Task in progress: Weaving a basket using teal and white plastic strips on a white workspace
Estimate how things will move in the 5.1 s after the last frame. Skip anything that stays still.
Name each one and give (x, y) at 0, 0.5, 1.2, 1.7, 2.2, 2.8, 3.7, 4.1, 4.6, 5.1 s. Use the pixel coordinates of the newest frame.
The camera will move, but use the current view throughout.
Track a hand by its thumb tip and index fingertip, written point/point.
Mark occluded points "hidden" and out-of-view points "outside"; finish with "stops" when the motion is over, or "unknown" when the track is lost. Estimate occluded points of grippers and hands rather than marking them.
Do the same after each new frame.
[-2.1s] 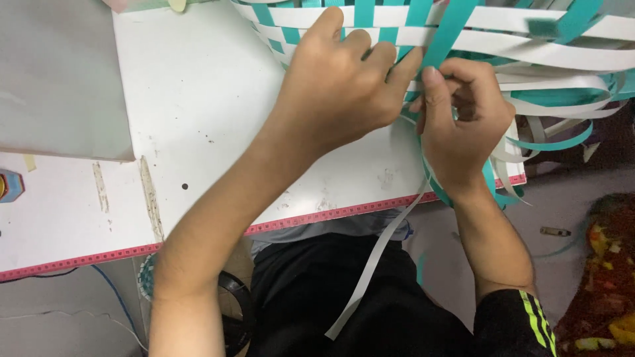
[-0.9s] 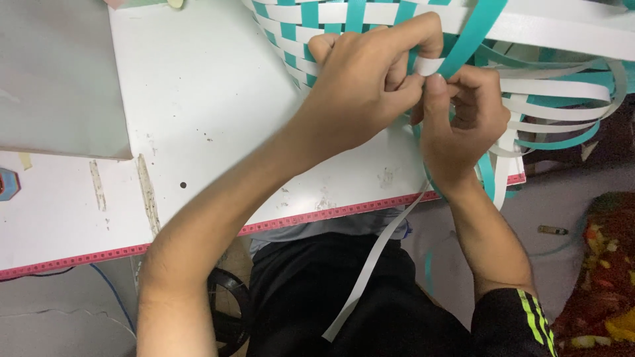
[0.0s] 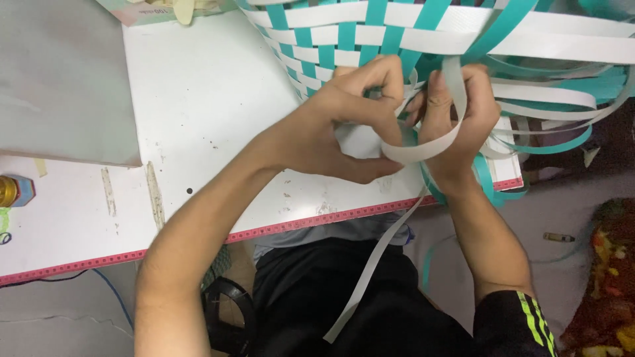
teal and white woven basket: (397, 50) (365, 39) (394, 40) (393, 33) (389, 41) (390, 45) (393, 48) stops
left hand: (406, 160)/(391, 159) (338, 120)/(330, 101) (400, 53)/(416, 54) (337, 76)/(360, 55) (318, 79)/(341, 52) (442, 48)/(451, 43) (419, 29)/(413, 66) (362, 15)/(418, 28) (351, 52)/(410, 43) (433, 62)/(443, 33)
right hand: (436, 71)/(434, 92) (431, 68)/(432, 92) (412, 83)/(422, 102) (439, 71)/(417, 113) (478, 58)/(411, 95) (454, 66)/(418, 123) (441, 73)/(440, 96) (425, 79)/(419, 74) (438, 70)/(450, 61) (468, 63)/(446, 67)

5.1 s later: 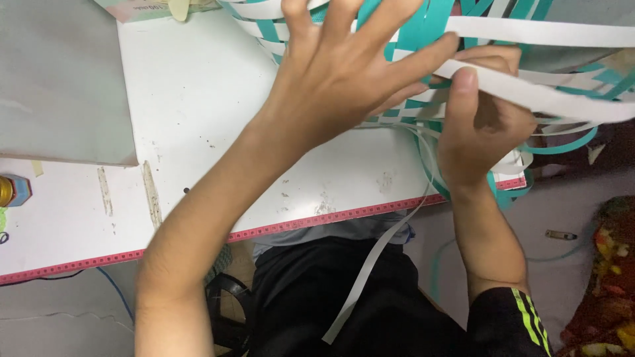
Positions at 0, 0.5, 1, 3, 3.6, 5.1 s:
left hand: (432, 64)/(440, 36) (376, 20)/(407, 56) (365, 16)/(397, 57) (393, 5)/(461, 2) unknown
right hand: (466, 68)/(444, 70) (469, 102)/(453, 90) (414, 104)/(429, 82) (432, 70)/(420, 70) (433, 71)/(426, 58) (462, 92)/(472, 87)

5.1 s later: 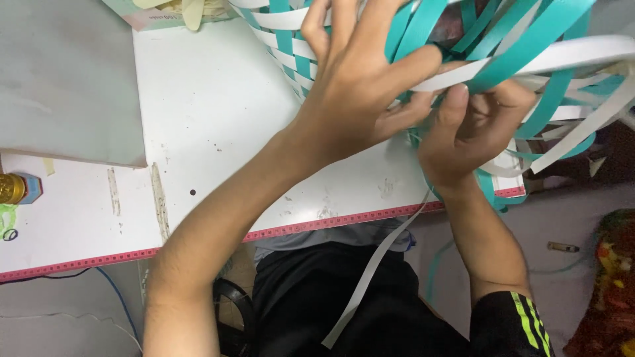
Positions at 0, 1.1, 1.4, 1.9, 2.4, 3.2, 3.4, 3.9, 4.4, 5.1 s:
teal and white woven basket: (397, 55) (392, 52) (391, 54) (392, 57) (385, 57) (396, 64) (391, 69) (392, 65) (396, 61) (387, 59)
left hand: (411, 64)/(418, 75) (459, 88)/(445, 80) (447, 85)/(444, 82) (420, 47)/(390, 59) (417, 42)/(384, 56) (393, 103)/(380, 64) (337, 140)/(262, 87) (348, 130)/(281, 63) (387, 139)/(395, 125) (423, 103)/(445, 84)
right hand: (463, 97)/(472, 92) (448, 106)/(455, 91) (479, 114)/(451, 87) (465, 115)/(462, 92) (439, 154)/(439, 154) (407, 140)/(417, 167) (410, 133)/(410, 150) (408, 125)/(407, 134) (421, 131)/(419, 153) (416, 175)/(413, 168)

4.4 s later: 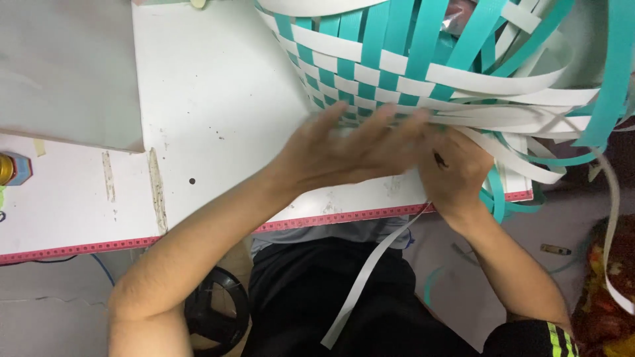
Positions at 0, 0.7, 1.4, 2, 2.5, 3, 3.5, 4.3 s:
teal and white woven basket: (412, 55) (408, 51) (395, 49) (382, 49) (370, 50) (365, 52) (370, 55) (371, 58)
left hand: (402, 138)/(412, 123) (442, 101)/(469, 82) (322, 83)/(208, 2) (345, 80)/outside (322, 81)/(317, 81) (325, 73)/(304, 58) (319, 75)/(314, 58) (325, 70)/(320, 67)
right hand: (432, 129)/(428, 152) (429, 176)/(426, 169) (439, 60)/(459, 41) (375, 53)/(398, 57) (341, 57)/(354, 8) (350, 49)/outside (363, 54)/outside (347, 48)/(379, 12)

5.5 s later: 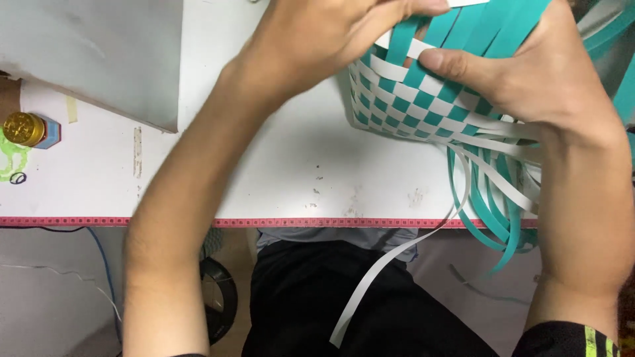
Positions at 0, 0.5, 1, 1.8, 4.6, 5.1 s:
teal and white woven basket: (446, 64) (445, 65) (437, 66) (439, 70) (447, 79) (446, 81)
right hand: (424, 52)/outside (425, 59)/outside (431, 58)/(451, 33) (440, 95)/(439, 65) (439, 84)/(435, 51) (440, 89)/(457, 75)

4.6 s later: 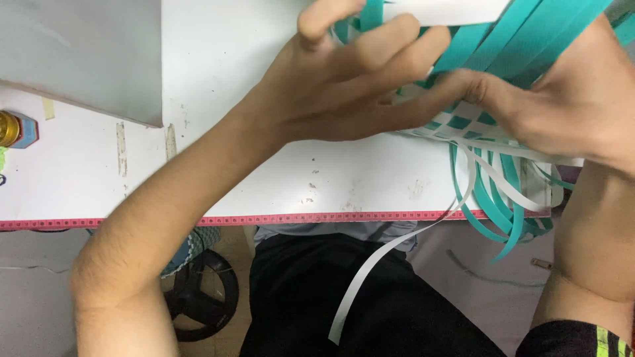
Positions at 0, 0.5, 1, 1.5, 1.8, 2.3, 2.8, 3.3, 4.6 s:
teal and white woven basket: (451, 64) (450, 67) (450, 65) (443, 65) (446, 67) (453, 69) (456, 74) (453, 71) (439, 67)
left hand: (440, 84)/(462, 69) (440, 70)/(435, 62) (425, 85)/(410, 56) (419, 80)/(517, 111) (499, 84)/(550, 112) (493, 84)/(549, 97) (483, 78)/(527, 93) (466, 82)/(518, 96) (389, 123)/(306, 20)
right hand: (442, 69)/(437, 32) (443, 75)/(461, 58) (462, 91)/(461, 47) (452, 99)/(553, 94) (509, 95)/(567, 83) (490, 105)/(498, 100) (481, 176)/(489, 162) (440, 156)/(457, 167) (450, 129)/(448, 136)

